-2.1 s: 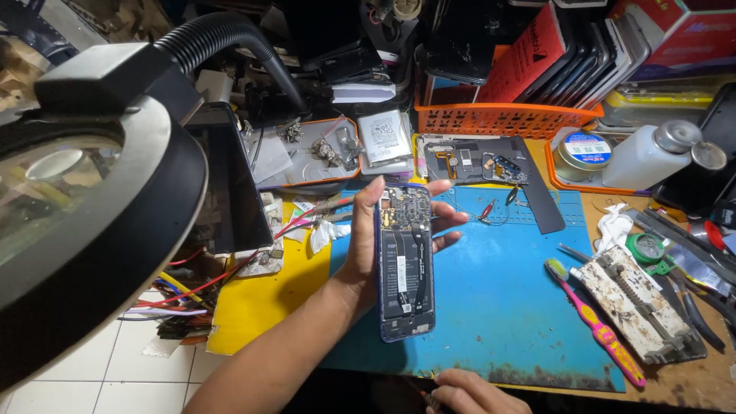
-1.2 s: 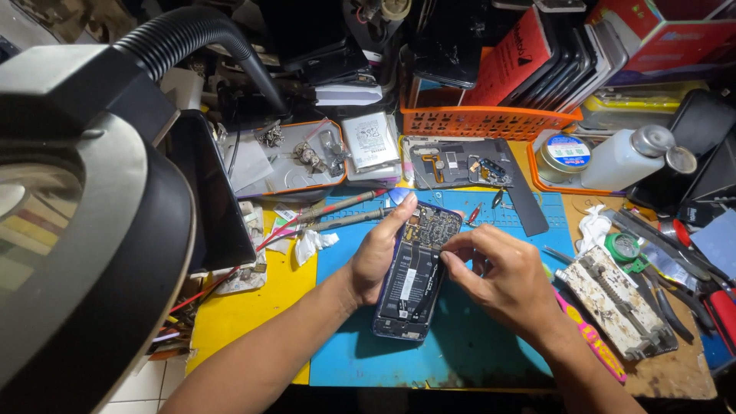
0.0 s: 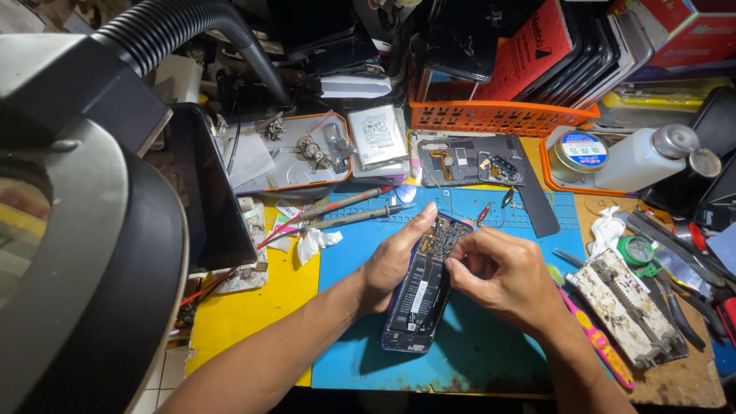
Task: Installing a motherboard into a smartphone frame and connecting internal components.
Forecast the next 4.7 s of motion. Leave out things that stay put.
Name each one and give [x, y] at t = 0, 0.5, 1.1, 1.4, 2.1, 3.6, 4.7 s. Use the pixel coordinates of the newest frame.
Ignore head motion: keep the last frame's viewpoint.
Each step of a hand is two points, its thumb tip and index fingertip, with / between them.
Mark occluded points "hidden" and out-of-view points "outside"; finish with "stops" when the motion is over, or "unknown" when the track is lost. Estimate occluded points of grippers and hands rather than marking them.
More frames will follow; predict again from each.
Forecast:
opened smartphone frame with battery: [424, 285] [422, 290] [420, 296] [423, 293] [425, 293] [419, 314] [419, 314]
phone motherboard: [445, 238] [445, 242] [441, 242] [450, 246] [453, 243] [440, 218] [435, 216]
black rear camera module with flex cables: [498, 164] [498, 164] [498, 164] [498, 164] [498, 164] [506, 167] [473, 235]
left hand: [440, 204]/[474, 253] [440, 211]/[470, 261] [435, 210]/[460, 259] [442, 203]/[477, 244] [441, 213]/[480, 235] [438, 216]/[436, 200] [431, 222]/[429, 198]
right hand: [446, 261]/[457, 261] [451, 270]/[462, 269] [434, 265]/[443, 264] [473, 247]/[474, 238] [470, 258]/[475, 251] [511, 175]/[512, 160] [486, 239]/[476, 229]

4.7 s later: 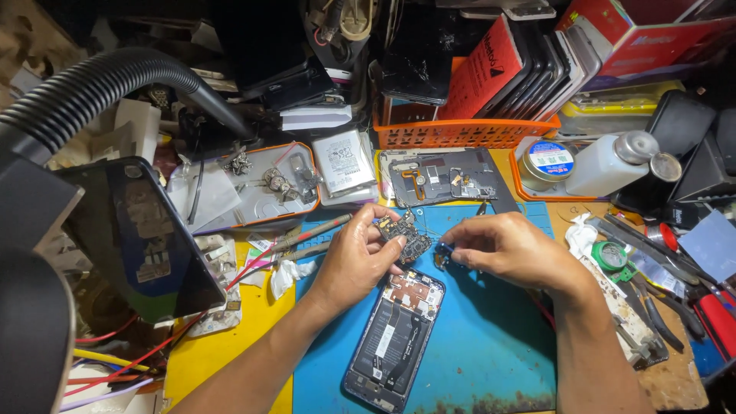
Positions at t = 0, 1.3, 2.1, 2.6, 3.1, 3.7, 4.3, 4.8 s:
phone motherboard: [405, 238] [400, 235] [402, 239] [419, 263] [415, 266] [414, 273] [423, 273] [423, 271]
black rear camera module with flex cables: [444, 254] [449, 257] [449, 258] [419, 233] [421, 238] [423, 245] [424, 240] [426, 238]
left hand: [400, 244]/[398, 221] [392, 236]/[391, 217] [393, 242]/[392, 219] [414, 254]/[419, 238] [407, 235]/[416, 248] [407, 236]/[416, 249] [415, 263]/[420, 242] [411, 265]/[418, 243]
right hand: [458, 257]/[448, 246] [471, 249]/[466, 242] [466, 258]/[460, 249] [434, 237]/[430, 227] [448, 228]/[438, 220] [433, 247]/[426, 238] [437, 240]/[434, 235] [437, 236]/[436, 234]

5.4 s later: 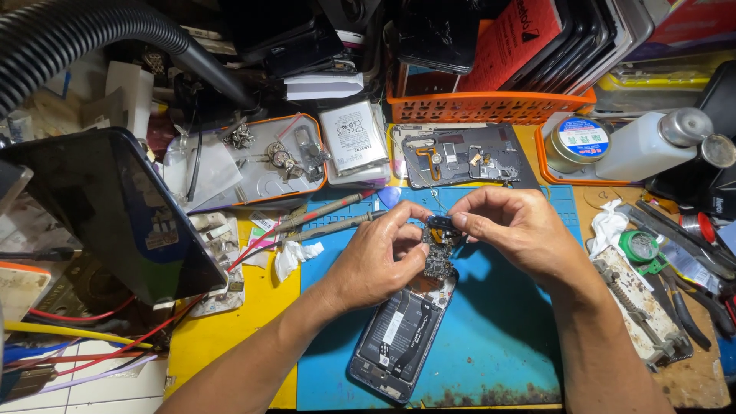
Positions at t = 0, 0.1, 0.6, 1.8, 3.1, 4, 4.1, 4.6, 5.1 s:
phone motherboard: [437, 256] [436, 256] [431, 260] [433, 245] [432, 246] [440, 248] [440, 249] [433, 235] [436, 234]
black rear camera module with flex cables: [440, 224] [440, 225] [439, 231] [429, 217] [431, 219] [437, 219] [436, 219] [429, 213] [429, 208]
left hand: [422, 249]/[435, 223] [423, 249]/[435, 223] [424, 226]/[431, 226] [416, 216]/[411, 214] [418, 215]/[409, 216] [427, 226]/[423, 222] [428, 225]/[426, 223] [416, 211]/[417, 212] [418, 213]/[415, 207]
right hand: [453, 220]/[450, 219] [452, 221]/[450, 218] [449, 227]/[444, 221] [445, 221]/[435, 203] [435, 229]/[430, 205] [437, 233]/[433, 209] [437, 233]/[435, 209] [437, 228]/[433, 220] [434, 223]/[431, 221]

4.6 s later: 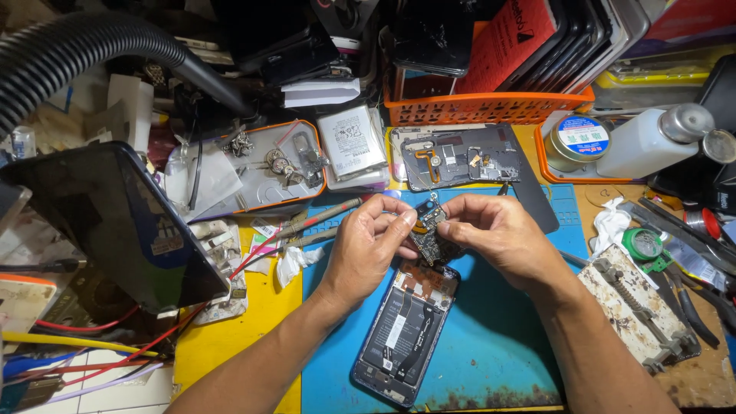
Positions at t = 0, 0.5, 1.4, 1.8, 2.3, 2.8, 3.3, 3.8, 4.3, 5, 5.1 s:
phone motherboard: [431, 238] [435, 237] [430, 238] [435, 243] [439, 247] [443, 229] [446, 222] [446, 224] [446, 226] [443, 215] [442, 215]
black rear camera module with flex cables: [427, 216] [426, 211] [423, 213] [424, 214] [423, 220] [421, 207] [424, 207] [427, 210] [427, 212] [413, 202] [413, 203]
left hand: [413, 215]/[414, 215] [416, 216]/[413, 211] [412, 216]/[402, 208] [415, 221]/[403, 214] [422, 226]/[418, 214] [418, 219]/[418, 219] [424, 224]/[420, 219] [424, 227]/[423, 224] [424, 227]/[424, 227] [418, 223]/[412, 211] [420, 226]/[413, 213]

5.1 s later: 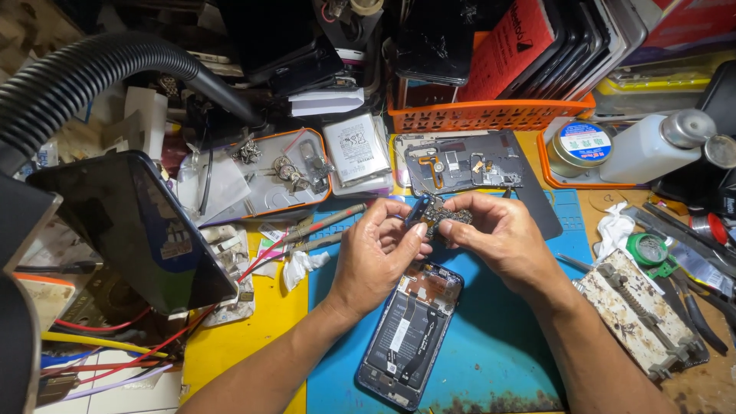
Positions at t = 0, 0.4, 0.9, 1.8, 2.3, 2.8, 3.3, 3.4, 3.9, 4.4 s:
black rear camera module with flex cables: [417, 208] [422, 213] [423, 215] [422, 219] [423, 220] [422, 222] [423, 222] [423, 222] [422, 217] [431, 218]
left hand: [425, 231]/[417, 218] [427, 234]/[422, 222] [427, 235]/[422, 221] [426, 235]/[422, 226] [423, 235]/[421, 225] [428, 238]/[425, 226] [427, 236]/[425, 226] [429, 237]/[427, 227] [428, 237]/[425, 226] [427, 228]/[429, 235]
right hand: [440, 227]/[438, 215] [440, 226]/[441, 220] [438, 229]/[438, 223] [437, 233]/[439, 225] [441, 234]/[438, 224] [438, 228]/[437, 224] [433, 229]/[434, 229] [437, 230]/[438, 230] stops

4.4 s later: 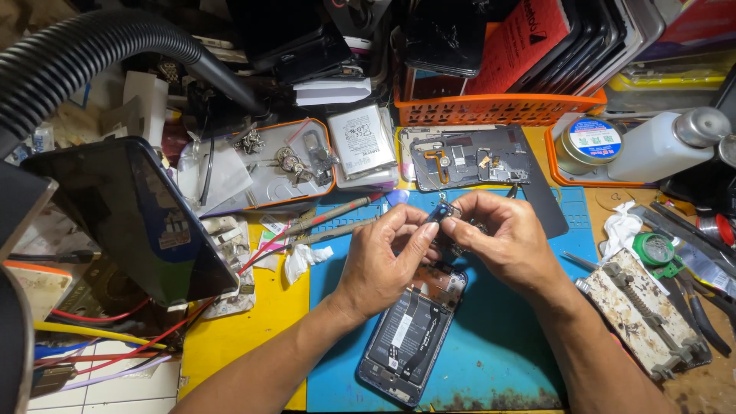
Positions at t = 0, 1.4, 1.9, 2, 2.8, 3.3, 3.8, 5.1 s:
phone motherboard: [455, 227] [451, 195] [497, 150] [503, 146] [471, 148] [428, 227] [435, 229] [426, 239]
left hand: [434, 224]/[435, 231] [432, 216]/[422, 191] [437, 231]/[441, 199] [436, 231]/[438, 202] [440, 224]/[442, 206] [433, 248]/[422, 215] [434, 231]/[443, 219] [429, 226]/[439, 232]
right hand: [447, 226]/[446, 224] [449, 208]/[453, 197] [454, 196]/[450, 188] [472, 177]/[472, 169] [477, 169]/[490, 160] [508, 150]/[506, 140] [502, 161]/[503, 153] [444, 222]/[441, 197]

